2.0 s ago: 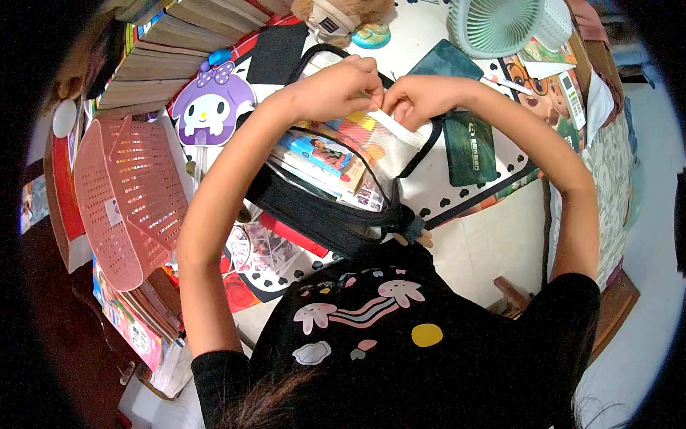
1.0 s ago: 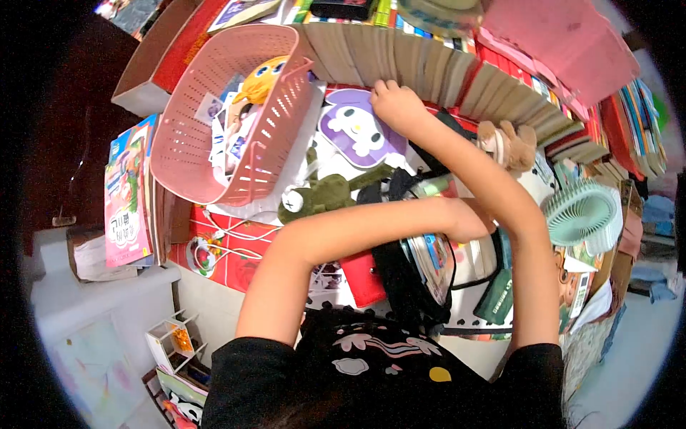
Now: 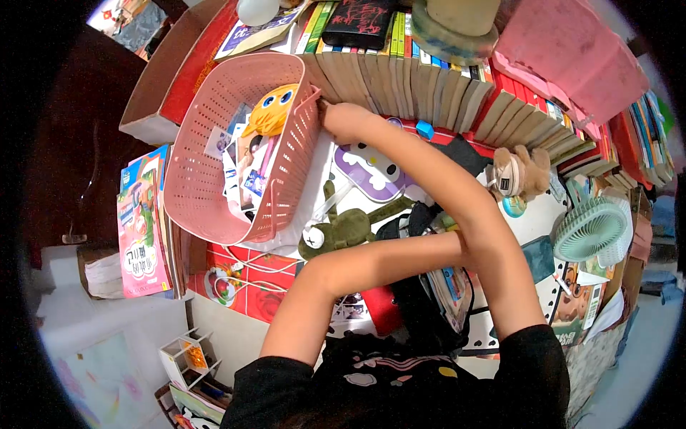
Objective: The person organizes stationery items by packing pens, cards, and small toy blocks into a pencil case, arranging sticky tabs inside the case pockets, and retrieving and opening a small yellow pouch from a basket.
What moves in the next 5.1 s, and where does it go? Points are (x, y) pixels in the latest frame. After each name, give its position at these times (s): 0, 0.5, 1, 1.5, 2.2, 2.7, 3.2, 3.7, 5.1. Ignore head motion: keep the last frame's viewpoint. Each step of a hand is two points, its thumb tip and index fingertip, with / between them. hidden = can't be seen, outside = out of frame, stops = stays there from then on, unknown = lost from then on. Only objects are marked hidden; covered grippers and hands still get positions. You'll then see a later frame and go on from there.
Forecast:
black pencil case with clear pockets: (437, 281) (437, 282) (449, 280) (463, 288) (450, 280) (447, 273) (441, 278) (457, 282) (451, 281)
small purple toy block: hidden hidden (423, 164) (498, 277) (489, 281) (482, 283) stops
small blue toy block: (424, 130) (424, 130) (424, 130) (424, 130) (424, 130) (424, 130) (468, 189) (502, 248) (485, 294)
left hand: (496, 267)/(501, 258) (481, 263)/(484, 253) (489, 266)/(488, 261) (496, 270)/(499, 268) (492, 265)/(496, 261) (493, 267)/(491, 262) (482, 266)/(492, 256) (488, 276)/(492, 271) (492, 269)/(492, 262)
right hand: (342, 135)/(333, 125) (330, 131)/(323, 107) (424, 182)/(423, 165) (498, 282)/(500, 271) (495, 285)/(489, 280) (508, 211)/(509, 203) (427, 137)/(429, 129) (519, 265)/(519, 259) (493, 298)/(495, 277)

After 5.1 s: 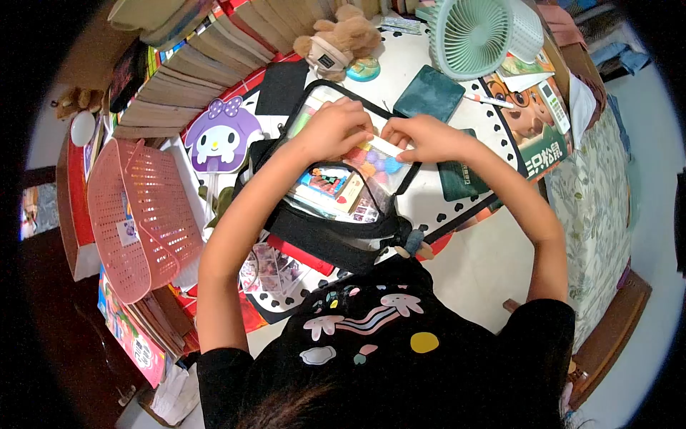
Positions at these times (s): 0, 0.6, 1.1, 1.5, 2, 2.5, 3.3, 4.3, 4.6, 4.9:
black pencil case with clear pockets: (338, 180) (334, 184) (333, 185) (336, 186) (335, 183) (339, 182) (319, 202) (333, 204) (329, 209) (320, 203)
left hand: (368, 137)/(364, 131) (364, 143)/(354, 129) (363, 144)/(365, 126) (365, 148)/(371, 137) (359, 134)/(366, 126) (367, 130)/(369, 121) (356, 284)/(371, 260) (396, 253)/(395, 251) (403, 256)/(395, 252) (390, 303)/(383, 298)
right hand: (401, 163)/(385, 143) (393, 167)/(392, 144) (390, 162)/(390, 142) (390, 161)/(390, 152) (407, 154)/(403, 142) (417, 174)/(415, 165) (408, 224)/(407, 221) (373, 113)/(377, 108) (381, 152)/(377, 118) (355, 214)/(356, 167)

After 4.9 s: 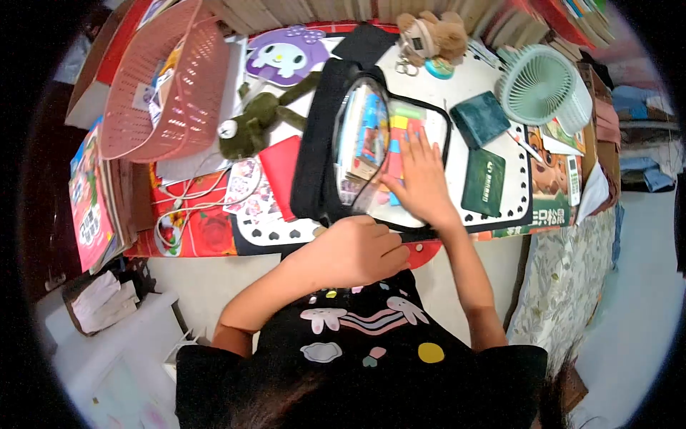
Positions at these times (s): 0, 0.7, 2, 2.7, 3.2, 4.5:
black pencil case with clear pockets: (367, 145) (375, 158) (381, 159) (373, 150) (368, 182) (368, 182)
yellow pouch with cartoon eyes: hidden (179, 51) (179, 51) (179, 51) (179, 51) (248, 96)
left hand: (397, 264)/(395, 255) (306, 197)/(316, 159) (311, 202)/(320, 165) (289, 228)/(287, 205) (145, 185)/(130, 176) (121, 177)/(178, 71)
right hand: (384, 177)/(405, 136) (420, 208)/(447, 192) (398, 213)/(421, 187) (367, 197)/(374, 142) (139, 85)/(119, 63) (144, 104)/(162, 67)

